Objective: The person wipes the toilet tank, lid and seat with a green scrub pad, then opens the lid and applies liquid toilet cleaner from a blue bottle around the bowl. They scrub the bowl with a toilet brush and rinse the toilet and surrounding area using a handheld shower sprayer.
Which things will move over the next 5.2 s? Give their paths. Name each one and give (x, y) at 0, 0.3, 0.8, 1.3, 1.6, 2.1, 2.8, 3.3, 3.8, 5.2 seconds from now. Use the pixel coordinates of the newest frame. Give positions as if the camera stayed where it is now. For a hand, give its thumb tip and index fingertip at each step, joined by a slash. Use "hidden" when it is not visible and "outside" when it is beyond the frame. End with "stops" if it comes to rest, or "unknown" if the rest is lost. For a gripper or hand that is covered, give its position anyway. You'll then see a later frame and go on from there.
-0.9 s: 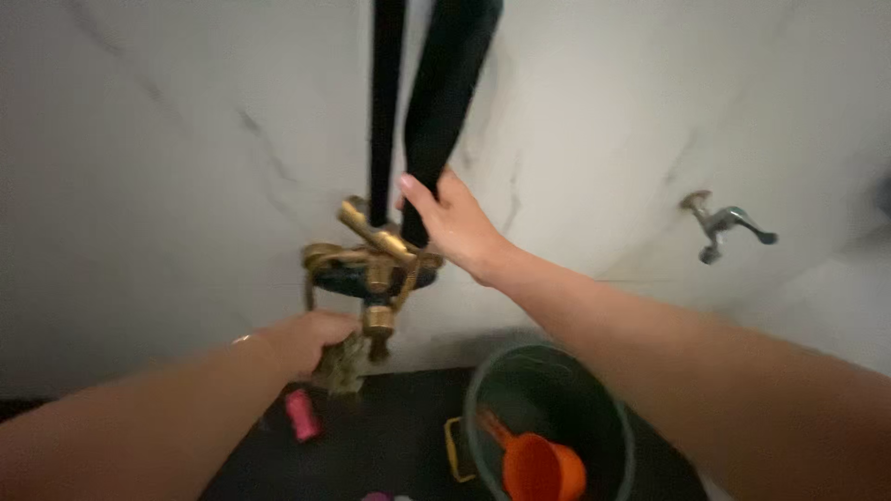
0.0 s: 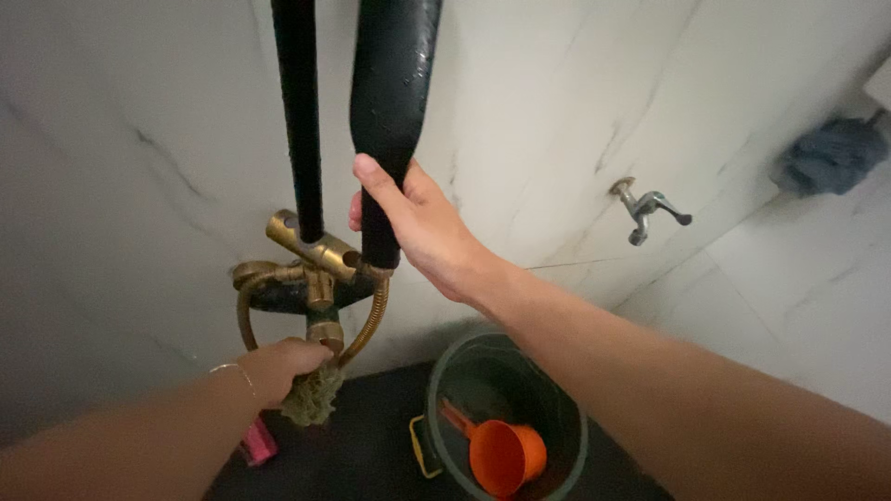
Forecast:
black handheld shower sprayer with gold hose: (388, 118) (437, 112) (449, 104) (457, 115) (500, 120) (535, 129) (679, 22) (677, 94) outside outside
green scrub pad: (312, 394) (314, 364) (322, 273) (375, 271) (394, 263) (373, 253) (411, 314) (324, 385) (295, 364) (468, 58)
left hand: (325, 355)/(299, 363) (361, 330)/(354, 341) (361, 248)/(345, 251) (418, 249)/(414, 259) (431, 238)/(427, 251) (409, 223)/(401, 238) (432, 279)/(424, 292) (356, 337)/(343, 362) (332, 298)/(328, 320) outside
right hand: (365, 159)/(358, 184) (404, 153)/(391, 172) (420, 130)/(403, 154) (434, 141)/(417, 162) (473, 134)/(456, 158) (554, 102)/(505, 170) outside/(652, 57) (720, 39)/(653, 120) outside outside

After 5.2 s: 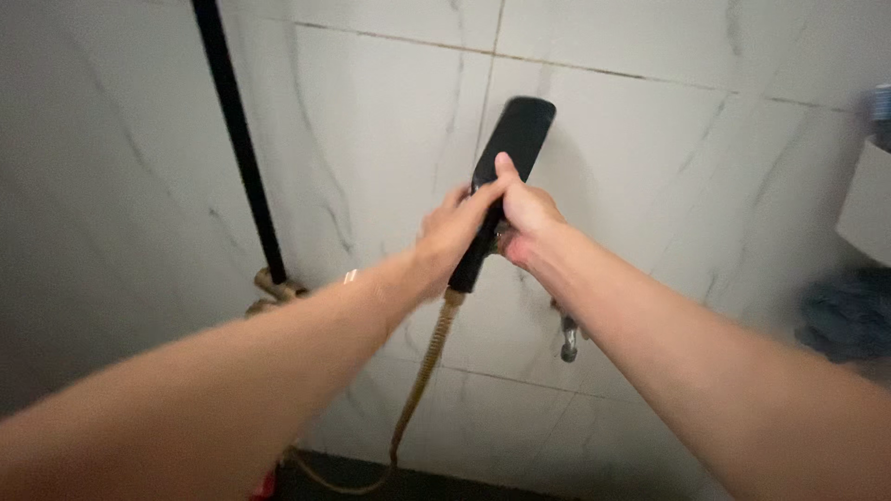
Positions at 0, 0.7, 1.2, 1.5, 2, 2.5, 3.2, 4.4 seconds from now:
black handheld shower sprayer with gold hose: (497, 188) (423, 185) (374, 194) (291, 239) (304, 234) (319, 215) (314, 182) outside
green scrub pad: (500, 238) (485, 197) (437, 158) (448, 161) (439, 200) (382, 242) (346, 319) (165, 131)
left hand: (491, 194)/(479, 203) (443, 190)/(435, 227) (395, 191)/(395, 221) (318, 239)/(321, 268) (325, 230)/(323, 257) (341, 214)/(335, 245) (280, 120)/(332, 168) (116, 197)/(132, 206)
right hand: (506, 156)/(480, 183) (500, 232)/(460, 205) (441, 175)/(423, 130) (458, 188)/(443, 161) (451, 223)/(447, 207) (380, 242)/(363, 215) (308, 247)/(313, 241) outside/(122, 36)

